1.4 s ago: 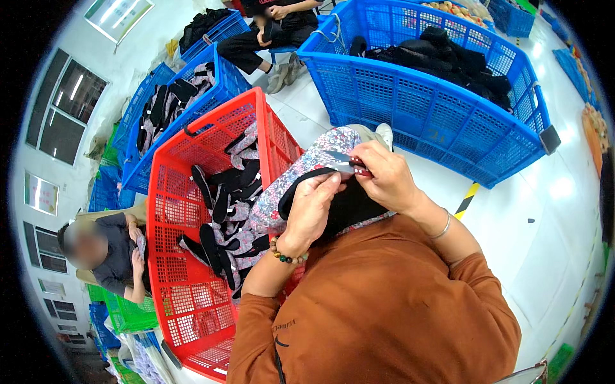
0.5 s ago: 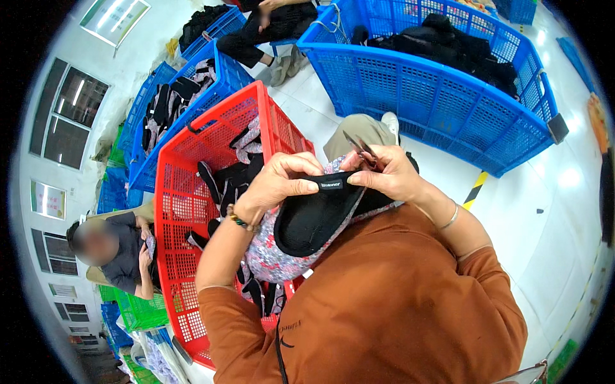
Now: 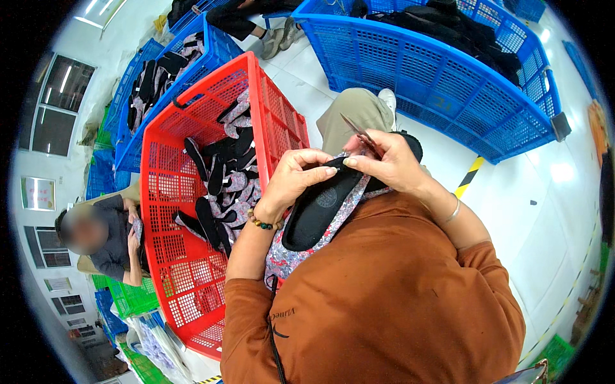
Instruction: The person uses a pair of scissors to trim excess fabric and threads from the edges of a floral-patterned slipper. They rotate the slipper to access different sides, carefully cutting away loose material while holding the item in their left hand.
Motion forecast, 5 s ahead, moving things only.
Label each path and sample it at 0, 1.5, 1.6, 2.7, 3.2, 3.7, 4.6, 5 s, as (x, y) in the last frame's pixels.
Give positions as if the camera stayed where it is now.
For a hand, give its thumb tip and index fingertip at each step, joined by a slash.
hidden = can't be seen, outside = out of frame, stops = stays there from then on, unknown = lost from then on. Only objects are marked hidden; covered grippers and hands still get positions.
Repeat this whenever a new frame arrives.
red-handled thread scissors: (364, 138) (370, 164) (370, 163) (348, 153) (349, 145) (361, 86) (327, 177) (330, 187)
floral slipper with black sole: (315, 213) (318, 211) (319, 211) (313, 218) (315, 217) (339, 157) (297, 141) (286, 140)
left hand: (333, 174)/(336, 168) (335, 166)/(341, 161) (335, 166)/(341, 162) (322, 179)/(339, 156) (321, 190)/(331, 168) (325, 202)/(315, 187) (265, 124)/(284, 118) (259, 120)/(276, 121)
right hand: (350, 165)/(350, 154) (372, 176)/(395, 169) (371, 175)/(394, 167) (348, 161)/(365, 151) (352, 154)/(362, 153) (358, 99)/(372, 107) (328, 195)/(341, 173) (334, 201)/(356, 182)

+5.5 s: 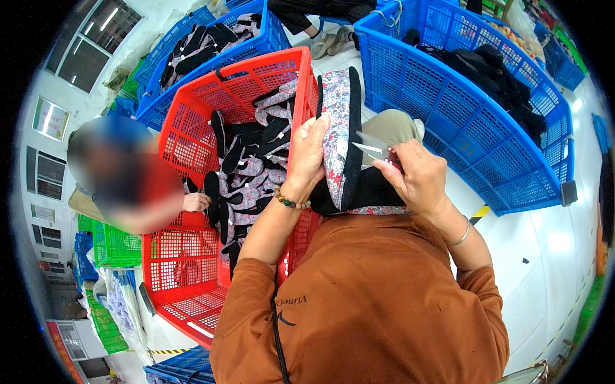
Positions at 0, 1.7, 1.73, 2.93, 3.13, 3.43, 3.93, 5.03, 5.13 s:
red-handled thread scissors: (382, 153) (361, 193) (360, 190) (421, 128) (407, 134) (396, 141) (392, 148) (449, 150) (446, 157)
floral slipper with black sole: (339, 137) (343, 145) (343, 146) (328, 135) (335, 125) (336, 130) (333, 127) hidden hidden
floral slipper with black sole: (373, 194) (373, 194) (373, 194) (373, 194) (373, 194) (373, 194) (373, 194) (383, 187) (383, 187)
left hand: (325, 115)/(337, 121) (318, 112)/(334, 111) (318, 113)/(335, 112) (304, 129)/(315, 113) (309, 118)/(321, 107) (314, 117)/(325, 109) (314, 117)/(324, 108) (351, 176)/(352, 158) (364, 190)/(366, 161)
right hand: (374, 165)/(394, 159) (350, 210)/(367, 167) (349, 205)/(368, 162) (403, 128)/(409, 127) (399, 141)/(403, 131) (393, 154)/(402, 136) (381, 163)/(400, 147) (437, 150)/(449, 155) (437, 158)/(447, 167)

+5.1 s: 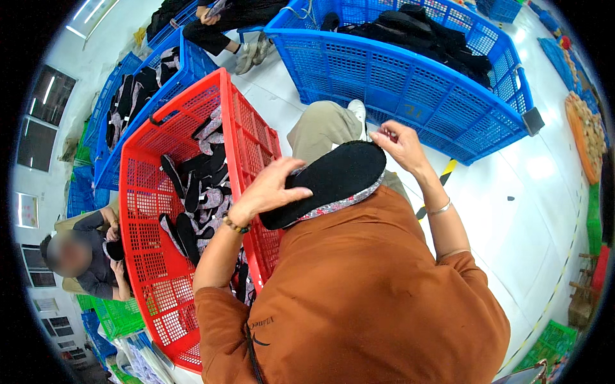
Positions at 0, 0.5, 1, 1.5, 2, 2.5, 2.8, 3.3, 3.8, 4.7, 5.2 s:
red-handled thread scissors: (382, 132) (383, 126) (409, 93) (351, 119) (319, 180) (325, 185) (324, 196) (354, 163) (403, 142) (371, 226) hidden
floral slipper with black sole: (329, 183) (336, 181) (314, 120) (246, 156) (290, 193) (288, 203) (288, 204) (291, 202) (299, 200) (299, 202) (280, 154)
left hand: (307, 193)/(302, 164) (309, 204)/(302, 173) (248, 153)/(254, 145) (254, 163)/(234, 147) (299, 221)/(305, 191) (290, 222)/(302, 208) (299, 214)/(305, 212) (312, 209)/(314, 207) (322, 214)/(327, 210) (333, 199)/(330, 209) (283, 160)/(294, 162)
right hand: (372, 137)/(387, 141) (378, 140)/(382, 149) (396, 102)/(393, 105) (338, 136)/(334, 124) (318, 211)/(308, 182) (322, 208)/(318, 189) (325, 216)/(316, 196) (336, 179)/(335, 173) (379, 169)/(375, 149) (368, 223)/(361, 220) (387, 161)/(379, 158)

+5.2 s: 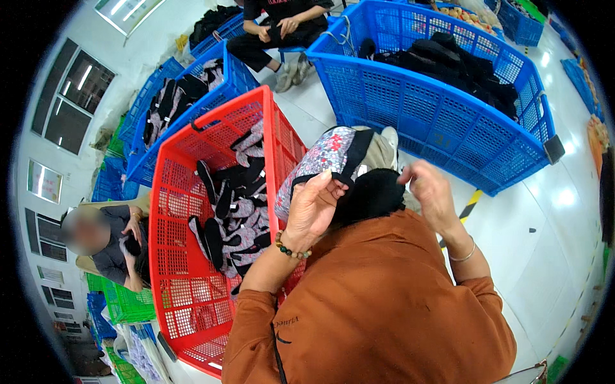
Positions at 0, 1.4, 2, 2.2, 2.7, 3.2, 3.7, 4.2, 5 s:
red-handled thread scissors: hidden (358, 190) (360, 192) (360, 190) (375, 161) (358, 176) (352, 182) (364, 171) (379, 169)
floral slipper with black sole: (322, 168) (320, 172) (321, 172) (321, 173) (322, 169) (334, 173) (330, 175) (330, 179) (326, 191)
left hand: (321, 175)/(331, 178) (322, 186)/(330, 181) (323, 189)/(335, 177) (323, 188)/(335, 179) (320, 179)/(328, 174) (318, 173)/(329, 165) (309, 169)/(319, 156) (311, 170)/(329, 155) (336, 176)/(343, 180)
right hand: (412, 182)/(406, 180) (358, 202)/(375, 195) (363, 203)/(378, 196) (362, 201)/(377, 194) (372, 176)/(383, 176) (351, 187)/(361, 174) (354, 191)/(362, 180) (359, 178)/(369, 175) (366, 183)/(379, 169)

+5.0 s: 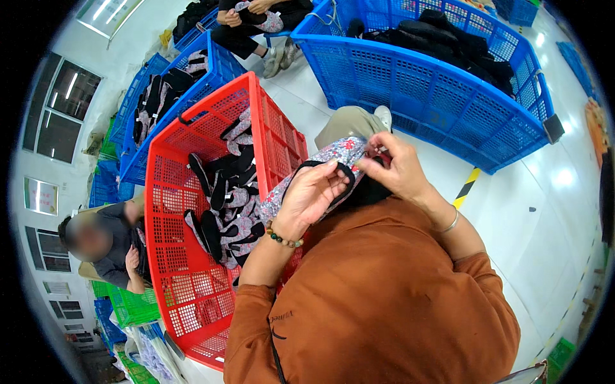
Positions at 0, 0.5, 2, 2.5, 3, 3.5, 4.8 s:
red-handled thread scissors: (373, 150) (366, 160) (338, 110) (361, 118) (355, 119) (360, 138) (347, 137)
left hand: (327, 159)/(335, 163) (342, 165)/(345, 158) (315, 119)/(316, 118) (327, 137)/(324, 137) (308, 135)/(316, 133) (307, 135)/(313, 132) (311, 146)/(316, 137)
right hand: (359, 164)/(372, 149) (354, 176)/(357, 155) (333, 126)/(329, 118) (348, 133)/(343, 134) (343, 133)/(340, 134) (358, 153)/(373, 138) (350, 152)/(369, 143)

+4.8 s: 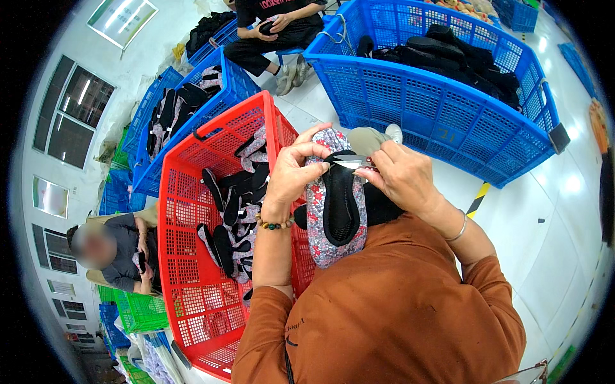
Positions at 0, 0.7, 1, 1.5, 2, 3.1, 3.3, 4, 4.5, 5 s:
red-handled thread scissors: (360, 161) (368, 160) (367, 163) (366, 159) (363, 159) (366, 149) (370, 142) (369, 148) stops
floral slipper with black sole: (336, 199) (337, 200) (337, 199) (338, 200) (338, 199) (341, 198) (347, 196) (349, 199) (333, 212) (332, 218)
left hand: (326, 170)/(331, 160) (330, 168)/(334, 158) (333, 168)/(337, 157) (334, 166)/(337, 156) (335, 166)/(337, 155) (341, 175)/(340, 156) (349, 183)/(343, 159) (342, 163)/(343, 159) (340, 167)/(347, 162) (335, 172)/(347, 164)
right hand: (363, 175)/(381, 167) (367, 173)/(386, 167) (365, 176)/(384, 169) (364, 171)/(383, 165) (362, 175)/(379, 165) (361, 161)/(368, 155) (366, 155)/(371, 152) (372, 157)/(373, 141) (365, 156)/(370, 159) (366, 158)/(372, 164)

